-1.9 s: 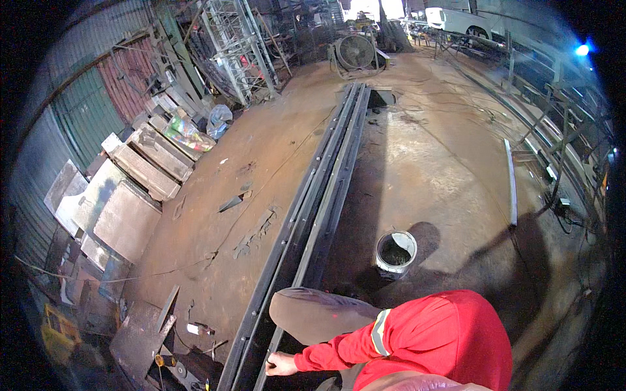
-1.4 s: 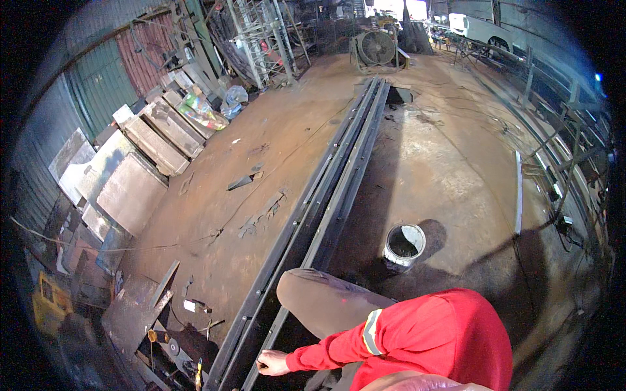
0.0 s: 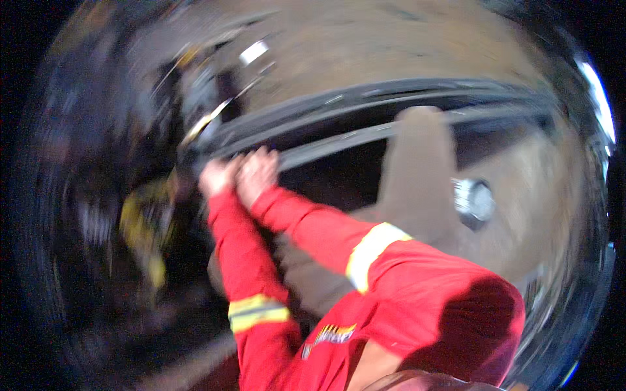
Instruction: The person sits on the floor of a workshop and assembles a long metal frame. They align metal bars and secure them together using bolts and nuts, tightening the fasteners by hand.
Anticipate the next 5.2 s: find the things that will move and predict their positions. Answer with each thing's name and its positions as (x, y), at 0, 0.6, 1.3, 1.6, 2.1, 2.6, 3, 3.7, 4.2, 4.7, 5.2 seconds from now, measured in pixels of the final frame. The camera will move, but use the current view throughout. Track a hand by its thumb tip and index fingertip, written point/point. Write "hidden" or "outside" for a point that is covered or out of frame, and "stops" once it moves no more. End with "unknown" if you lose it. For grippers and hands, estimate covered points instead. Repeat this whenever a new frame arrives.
left hand: (239, 157)/(229, 165) (234, 163)/(225, 174) (235, 160)/(227, 166) (232, 159)/(230, 165) (234, 161)/(226, 167) (232, 160)/(230, 170) (253, 158)/(236, 162) (248, 162)/(238, 172) (238, 160)/(233, 171) (243, 163)/(232, 171) (244, 163)/(237, 172)
right hand: (244, 169)/(249, 166) (239, 174)/(242, 171) (241, 172)/(246, 170) (242, 169)/(245, 166) (240, 172)/(243, 172) (242, 171)/(246, 165) (252, 168)/(257, 156) (249, 171)/(254, 169) stops

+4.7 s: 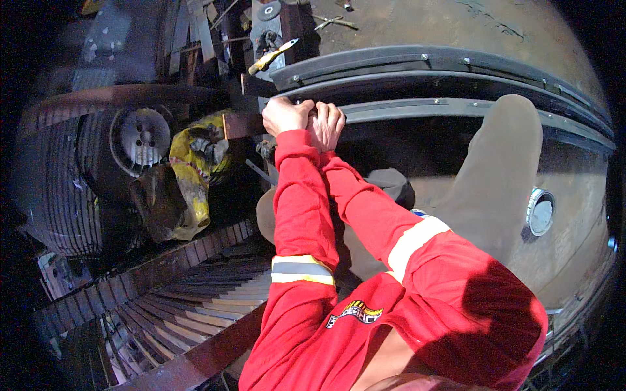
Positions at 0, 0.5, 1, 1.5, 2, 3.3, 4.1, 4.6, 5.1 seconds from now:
long dark metal rail with bolts: (479, 66) (479, 66) (479, 66) (479, 66) (479, 66) (479, 66) (479, 66) (479, 66) (520, 79)
small dark metal socket: hidden hidden hidden hidden (298, 102) hidden hidden (321, 138) (453, 36)
left hand: (305, 104)/(291, 111) (306, 105)/(296, 113) (298, 99)/(291, 108) (306, 101)/(289, 106) (301, 106)/(296, 112) (301, 107)/(293, 116) (305, 105)/(293, 110) (307, 123)/(300, 137) (366, 59)/(352, 69)
right hand: (305, 115)/(312, 109) (308, 115)/(313, 112) (307, 111)/(311, 110) (302, 116)/(311, 110) (309, 114)/(312, 109) (307, 119)/(313, 115) (306, 117)/(312, 113) (330, 142)/(335, 135) (455, 43)/(461, 46)

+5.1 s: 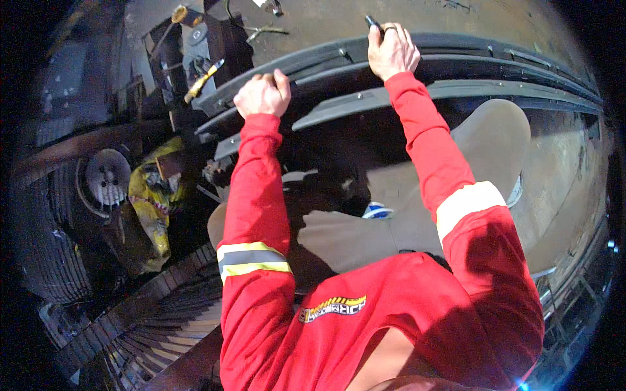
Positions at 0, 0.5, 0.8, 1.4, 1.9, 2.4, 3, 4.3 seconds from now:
long dark metal rail with bolts: (460, 50) (465, 54) (467, 52) (475, 45) stops
small dark metal socket: (371, 22) (361, 12) (359, 2) (354, 84) (353, 81) hidden hidden hidden
left hand: (279, 70)/(271, 82) (277, 53)/(262, 51) (281, 49)/(269, 47) (356, 85)/(343, 93) (360, 83)/(345, 91) (359, 78)/(348, 94) (361, 82)/(341, 88) (362, 81)/(346, 92)
right hand: (373, 28)/(382, 30) (363, 15)/(374, 19) (361, 4)/(368, 10) (364, 92)/(366, 90) stops

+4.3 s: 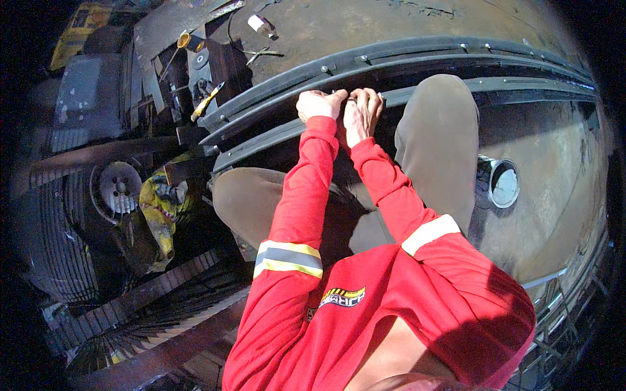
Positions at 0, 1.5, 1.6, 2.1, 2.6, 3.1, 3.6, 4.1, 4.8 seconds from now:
left hand: (342, 92)/(329, 103) (319, 100)/(308, 107) (334, 92)/(321, 100) (326, 86)/(321, 93) (335, 89)/(319, 99) (332, 90)/(322, 99) (335, 92)/(323, 103) (332, 82)/(322, 96) (330, 89)/(315, 97)
right hand: (348, 101)/(351, 99) (330, 111)/(332, 106) (343, 100)/(343, 99) (335, 101)/(336, 98) (343, 99)/(343, 99) (344, 100)/(346, 96) (343, 103)/(344, 101) (344, 97)/(347, 94) (332, 100)/(335, 98)

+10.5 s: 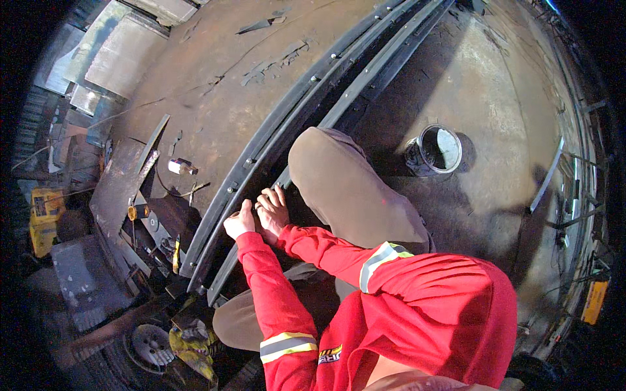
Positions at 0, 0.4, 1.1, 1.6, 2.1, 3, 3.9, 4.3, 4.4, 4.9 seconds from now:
small dark metal socket: hidden hidden hidden hidden (244, 207) (207, 277) stops
left hand: (247, 201)/(245, 215) (250, 201)/(244, 213) (254, 202)/(250, 216) (247, 202)/(247, 213) (251, 205)/(246, 217) (208, 281)/(212, 285) (210, 276)/(210, 281) (211, 273)/(209, 283) (211, 274)/(209, 284) (208, 279)/(211, 283)
right hand: (256, 209)/(258, 207) (255, 207)/(255, 206) (258, 211)/(263, 209) (258, 205)/(258, 204) (255, 215)/(260, 211) (214, 282)/(216, 279) (214, 278)/(216, 275) stops

